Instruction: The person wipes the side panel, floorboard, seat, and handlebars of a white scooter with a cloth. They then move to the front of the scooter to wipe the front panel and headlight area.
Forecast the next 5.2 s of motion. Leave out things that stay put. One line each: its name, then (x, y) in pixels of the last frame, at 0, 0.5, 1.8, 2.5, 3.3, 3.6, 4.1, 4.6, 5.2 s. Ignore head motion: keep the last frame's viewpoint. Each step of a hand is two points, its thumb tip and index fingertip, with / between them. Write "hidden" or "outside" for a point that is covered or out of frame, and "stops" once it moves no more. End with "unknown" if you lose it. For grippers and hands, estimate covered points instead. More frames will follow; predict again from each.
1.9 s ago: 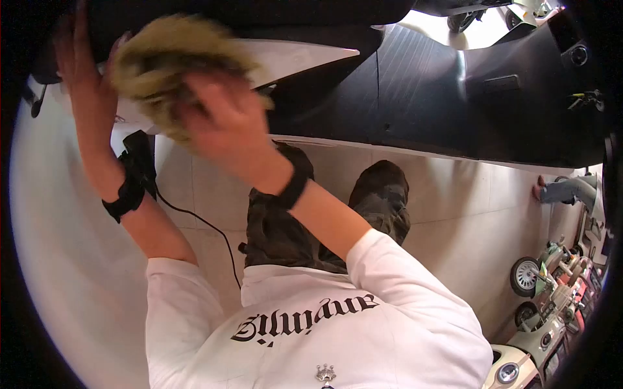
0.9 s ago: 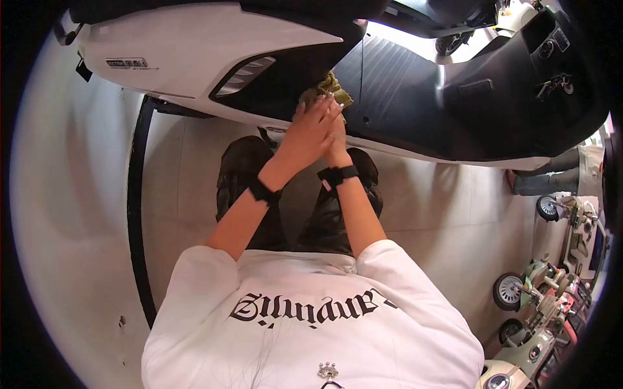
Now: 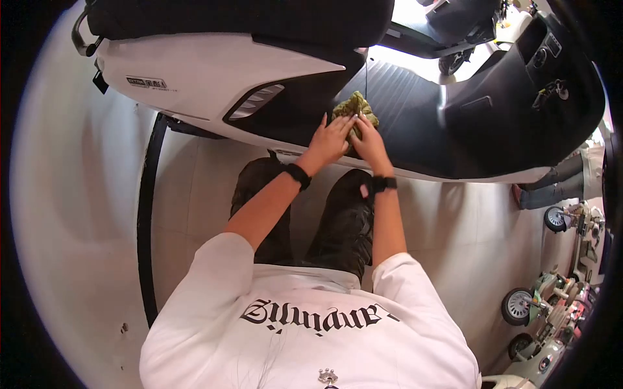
olive green cloth: (355, 112) (357, 121) (358, 120) (359, 122) (358, 122) (358, 120) (360, 128) (364, 122) (304, 131)
left hand: (347, 140)/(353, 117) (346, 145)/(354, 122) (346, 142)/(354, 120) (345, 142)/(353, 119) (346, 141)/(354, 120) (356, 141)/(356, 119) (354, 172)/(359, 145) (355, 155)/(361, 137) (301, 161)/(301, 138)
right hand: (352, 131)/(356, 117) (512, 218)/(520, 198) (570, 278)/(595, 245) unknown

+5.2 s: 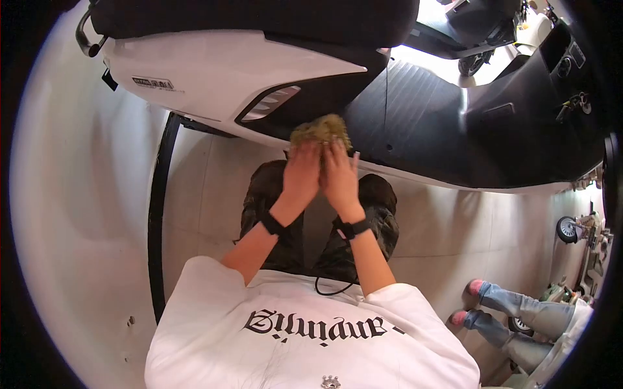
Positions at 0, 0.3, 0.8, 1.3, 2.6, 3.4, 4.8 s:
olive green cloth: (321, 134) (365, 127) (278, 133) (389, 140) (394, 142) (342, 124) (401, 130)
left hand: (317, 166)/(317, 142) (363, 152)/(365, 134) (279, 172)/(279, 148) (381, 173)/(390, 149) unknown
right hand: (324, 169)/(327, 145) (366, 156)/(371, 137) (280, 166)/(283, 142) (387, 175)/(397, 153) (388, 178)/(402, 154) (333, 158)/(344, 131) (379, 137)/(385, 115)

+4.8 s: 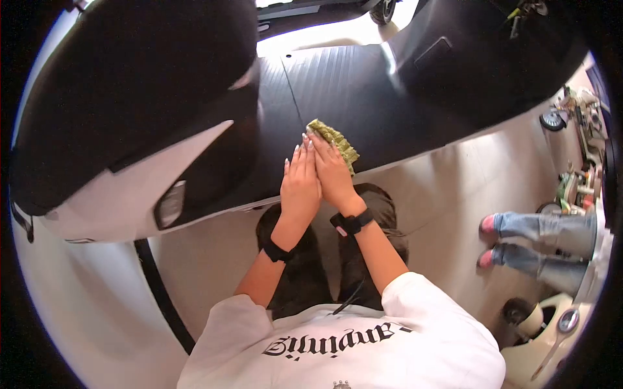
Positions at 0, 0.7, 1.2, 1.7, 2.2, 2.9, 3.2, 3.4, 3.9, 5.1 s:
olive green cloth: (333, 144) (413, 116) (405, 136) (334, 157) (350, 109) (324, 90) (304, 89) (282, 77) (374, 81) (389, 145)
left hand: (313, 173)/(308, 146) (409, 134)/(402, 112) (243, 350)/(224, 344) (329, 277)/(312, 229) (335, 158)/(327, 137) (330, 157)/(322, 134) (332, 158)/(324, 135) (331, 157)/(324, 134) (331, 160)/(325, 138) (396, 168)/(389, 145)
right hand: (313, 164)/(307, 137) (399, 122)/(398, 101) (402, 131)/(405, 110) (323, 169)/(315, 139) (337, 115)/(334, 89) (309, 90)/(301, 67) (286, 97)/(275, 71) (257, 84)/(262, 61) (359, 75)/(368, 59) (377, 165)/(372, 142)

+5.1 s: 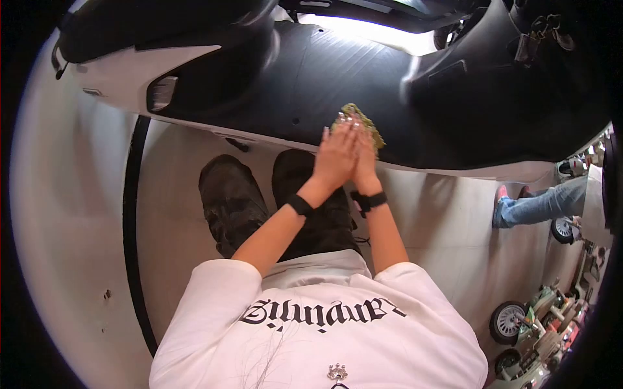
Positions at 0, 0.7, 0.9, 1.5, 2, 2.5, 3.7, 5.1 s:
olive green cloth: (359, 127) (280, 117) (279, 119) (354, 131) (283, 114) (407, 145) (408, 156) (275, 118)
left hand: (355, 149)/(356, 125) (268, 129)/(261, 114) (270, 129)/(261, 116) (353, 147)/(348, 125) (277, 123)/(264, 109) (409, 166)/(405, 141) (409, 174)/(410, 151) (265, 127)/(257, 114)
right hand: (342, 142)/(347, 120) (259, 131)/(256, 109) (259, 135)/(256, 112) (338, 141)/(345, 120) (262, 131)/(257, 109) (391, 155)/(401, 137) (393, 159)/(405, 141) (251, 134)/(251, 111)

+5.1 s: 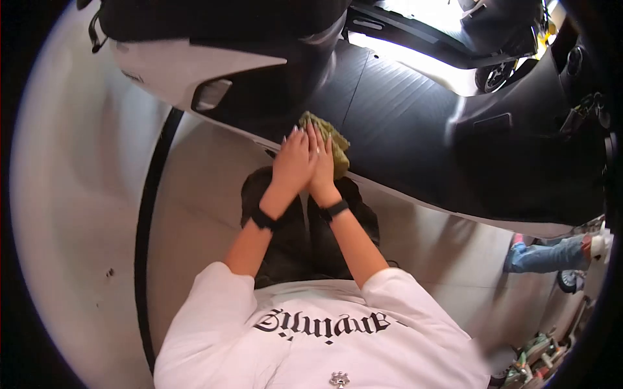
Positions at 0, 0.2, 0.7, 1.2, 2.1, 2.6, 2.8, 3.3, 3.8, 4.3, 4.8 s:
olive green cloth: (326, 142) (362, 155) (360, 105) (357, 99) (432, 130) (423, 171) (404, 160) (336, 138) (434, 186) (284, 137) (288, 141)
left hand: (315, 150)/(307, 134) (354, 177)/(349, 148) (339, 139)/(327, 112) (361, 128)/(355, 88) (419, 172)/(420, 126) (401, 204)/(414, 168) (386, 192)/(393, 158) (320, 160)/(317, 135) (412, 209)/(424, 183) (277, 171)/(269, 143) (275, 202)/(270, 184)
right hand: (299, 154)/(302, 130) (342, 170)/(342, 147) (355, 99)/(349, 77) (344, 108)/(338, 86) (415, 136)/(420, 116) (408, 176)/(418, 156) (390, 166)/(398, 145) (319, 150)/(318, 129) (417, 190)/(430, 173) (273, 153)/(267, 134) (285, 152)/(271, 141)

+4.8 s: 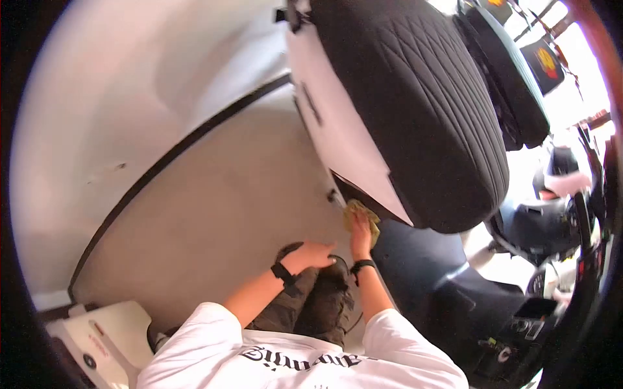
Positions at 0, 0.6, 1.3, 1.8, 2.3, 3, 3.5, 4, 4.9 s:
olive green cloth: (362, 222) (438, 59) (437, 94) (417, 165) (386, 201) (321, 111) (351, 160) (363, 179) outside
left hand: (332, 262)/(333, 243) (192, 297)/(195, 284) (139, 296)/(148, 296) (138, 41)/(147, 38) unknown
right hand: (355, 226)/(352, 212) (448, 87)/(444, 63) (438, 112)/(447, 85) (426, 188)/(427, 160) (354, 193)/(361, 190) (318, 121)/(329, 125) (362, 152)/(360, 146) (376, 164)/(381, 174) outside

